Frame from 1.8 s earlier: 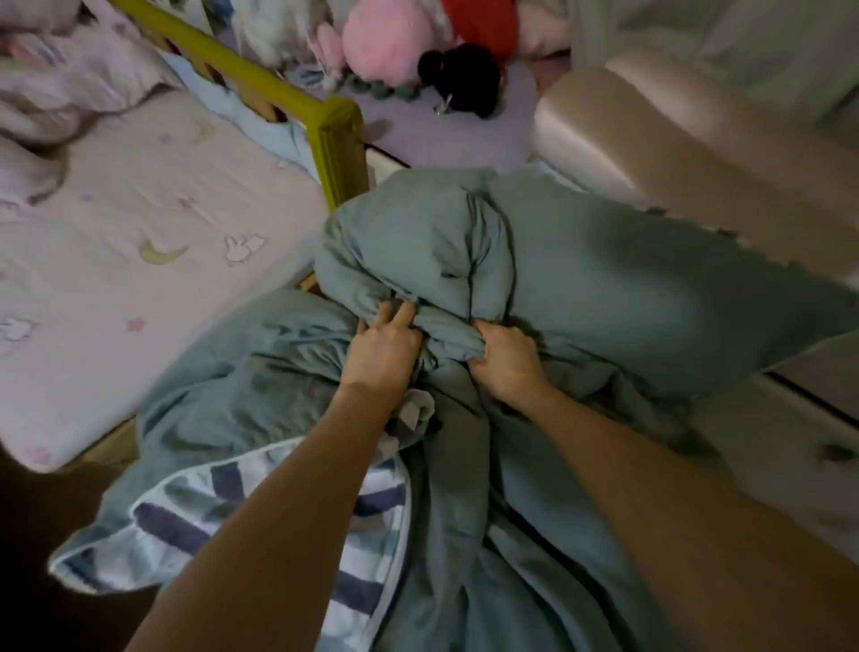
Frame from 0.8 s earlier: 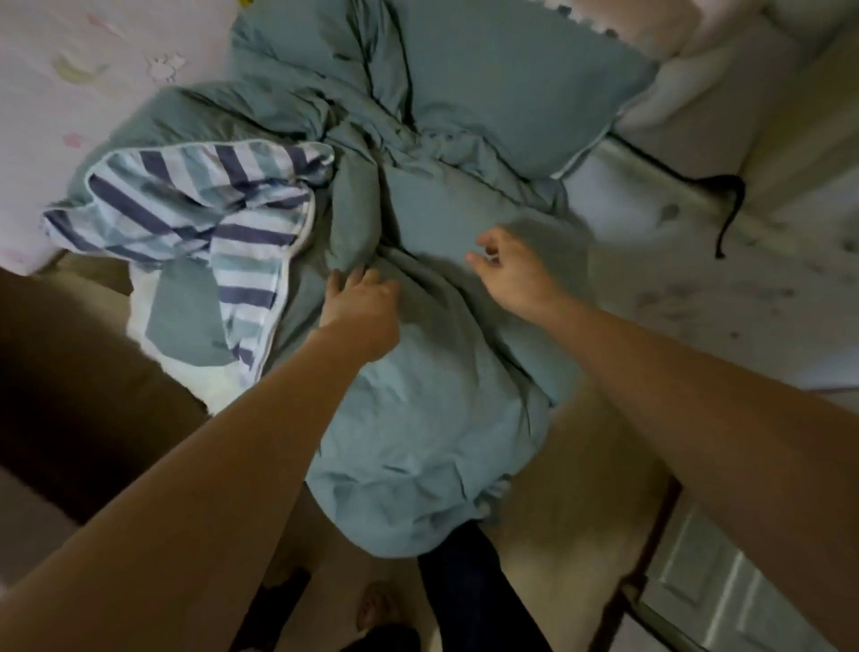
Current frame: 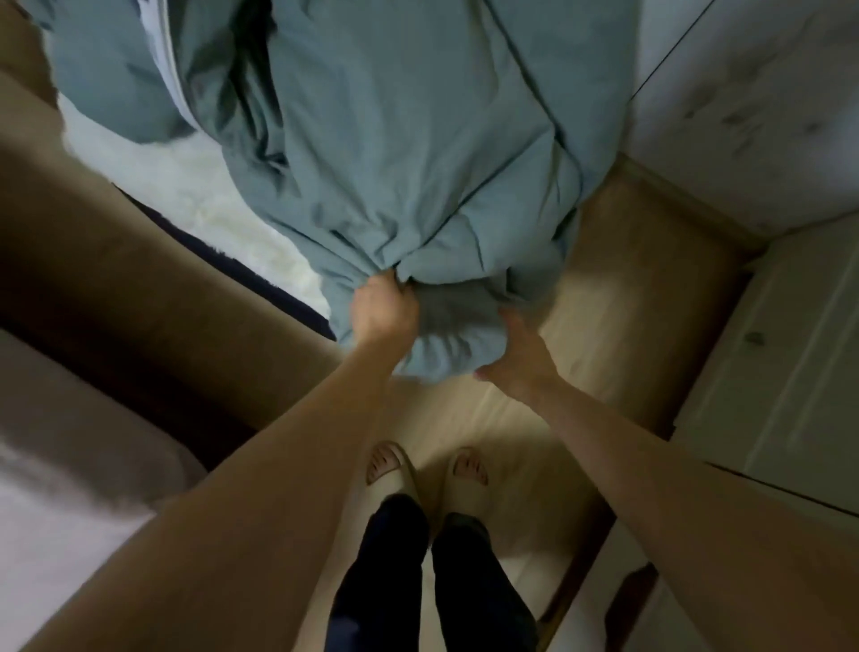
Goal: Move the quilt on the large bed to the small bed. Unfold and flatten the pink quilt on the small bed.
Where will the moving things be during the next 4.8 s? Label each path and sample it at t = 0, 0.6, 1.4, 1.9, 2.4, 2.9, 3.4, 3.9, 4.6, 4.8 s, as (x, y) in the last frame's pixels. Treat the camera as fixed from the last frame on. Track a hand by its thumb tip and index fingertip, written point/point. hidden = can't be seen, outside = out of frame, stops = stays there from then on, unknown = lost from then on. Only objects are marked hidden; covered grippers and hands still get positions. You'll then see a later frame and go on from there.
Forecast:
green quilt with striped lining: (403, 148) outside hidden outside outside (388, 88) stops
left hand: (394, 277)/(393, 279) outside unknown
right hand: (463, 366)/(492, 311) outside unknown

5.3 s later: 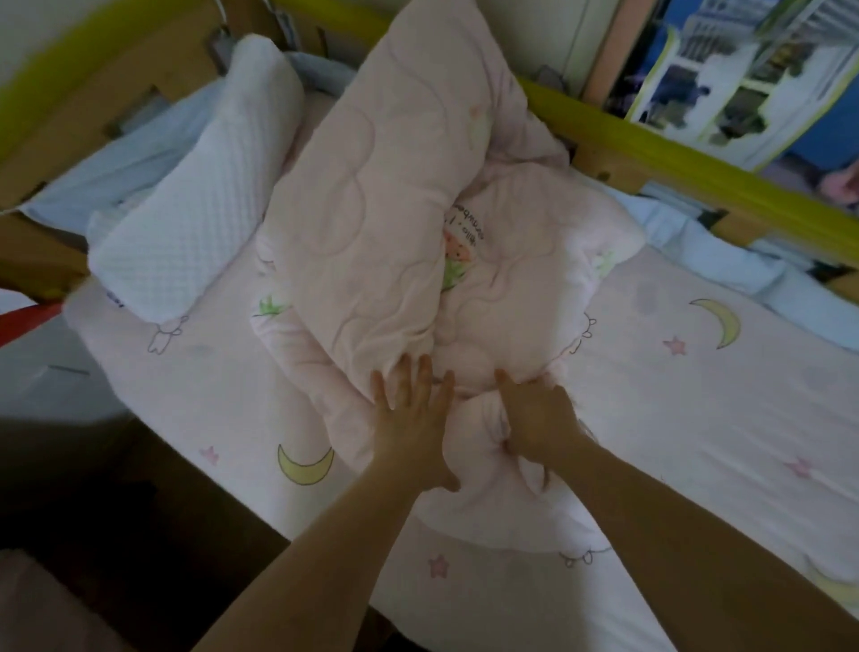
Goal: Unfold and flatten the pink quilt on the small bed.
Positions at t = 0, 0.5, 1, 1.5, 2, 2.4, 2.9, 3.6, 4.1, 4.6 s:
pink quilt: (436, 282) (423, 198) (401, 190) (413, 205) (431, 227) outside hidden hidden outside outside
left hand: (461, 474)/(446, 363) (418, 230)/(401, 191) (355, 150)/(345, 122) unknown
right hand: (510, 423)/(501, 368) (469, 211)/(480, 197) (405, 142)/(375, 55) unknown

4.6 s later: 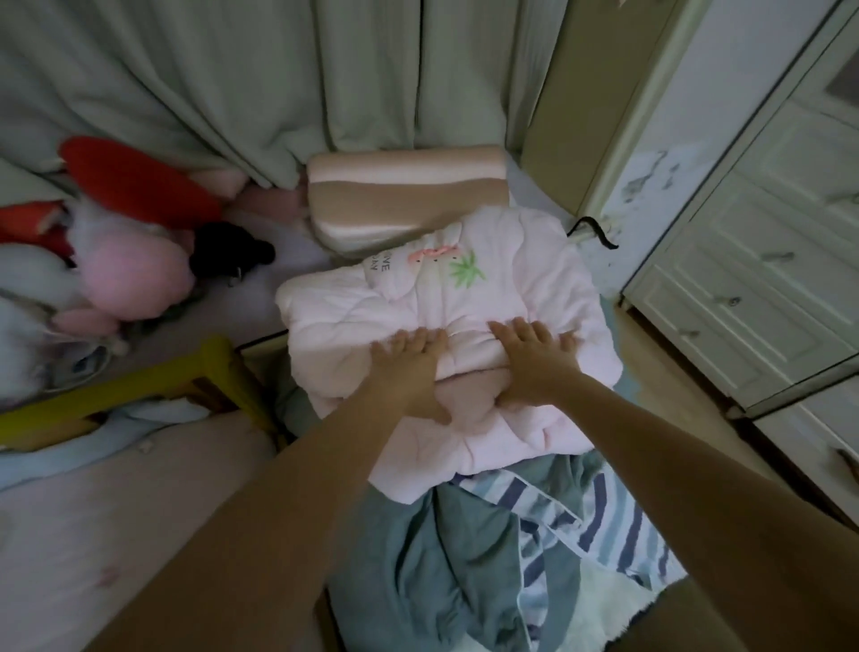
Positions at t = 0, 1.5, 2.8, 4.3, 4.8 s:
pink quilt: (450, 343) hidden hidden (208, 463) (208, 463)

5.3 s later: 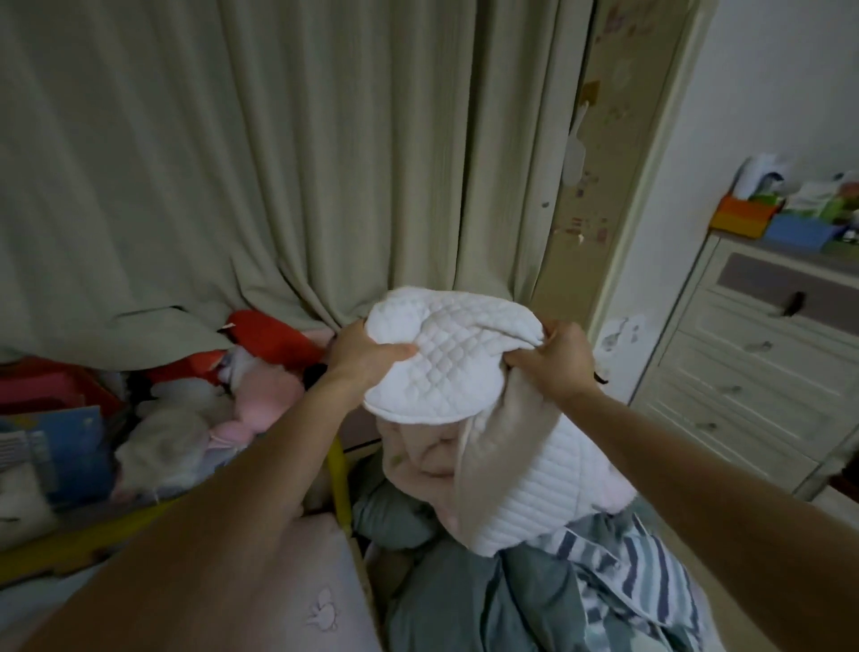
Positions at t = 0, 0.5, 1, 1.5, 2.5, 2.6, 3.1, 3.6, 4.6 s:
pink quilt: (436, 464) (436, 464) (436, 464) (436, 464) (471, 375) (474, 377) (527, 398) (579, 397) outside
white quilted pillow: (490, 410) (455, 321) (445, 342) (435, 366) (428, 367) stops
left hand: (421, 342)/(388, 319) (396, 295)/(363, 282) (401, 331)/(389, 318) (418, 358)/(398, 340) (398, 424)/(397, 423) (411, 421)/(407, 430) (530, 521)/(498, 439) (522, 465)/(505, 454) (557, 209)/(554, 200)
right hand: (510, 353)/(515, 344) (473, 260)/(477, 258) (465, 302)/(467, 303) (435, 357)/(442, 337) (457, 390)/(457, 383) (475, 397)/(476, 381) (565, 497)/(526, 428) (564, 455)/(544, 437) (585, 233)/(590, 235)

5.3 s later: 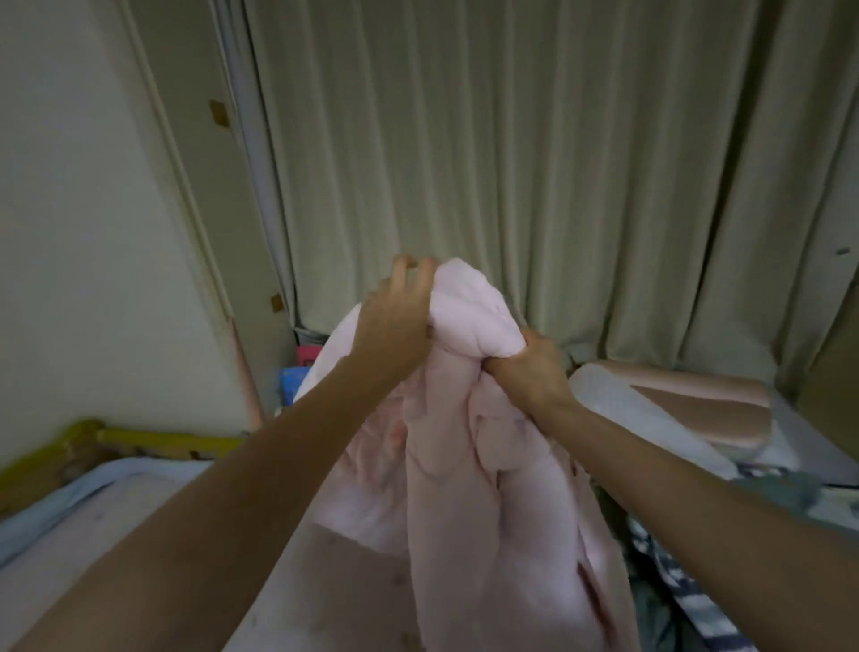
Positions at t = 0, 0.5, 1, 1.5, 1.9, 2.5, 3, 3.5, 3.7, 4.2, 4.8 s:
pink quilt: (463, 470) (326, 588) outside outside outside hidden outside outside outside outside outside
left hand: (415, 318)/(433, 272) (321, 510)/(317, 450) outside/(85, 602) outside/(84, 650) outside unknown
right hand: (486, 351)/(492, 349) (341, 414)/(367, 421) (212, 540)/(224, 524) outside outside outside outside outside outside outside outside

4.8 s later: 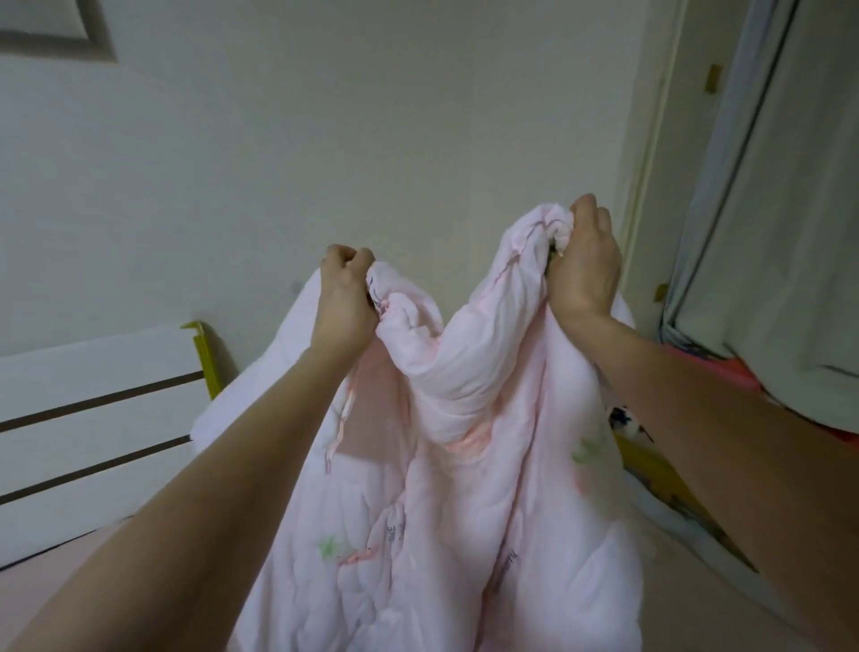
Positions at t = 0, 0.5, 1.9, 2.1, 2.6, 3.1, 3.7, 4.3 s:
pink quilt: (450, 464) (500, 379) (490, 455) (490, 455) (488, 443) (477, 429) (468, 427) (458, 431)
left hand: (380, 293)/(373, 290) (466, 284)/(461, 279) (469, 413)/(474, 409) (461, 413)/(465, 410) (469, 419)/(462, 418) (448, 404)/(449, 410) (447, 388)/(443, 391) (414, 416)/(413, 433)
right hand: (567, 234)/(575, 219) (568, 263)/(575, 267) (564, 455)/(585, 441) (519, 431)/(534, 414) (483, 410)/(496, 408) (466, 404)/(468, 405) (470, 385)/(471, 387) (430, 413)/(436, 412)

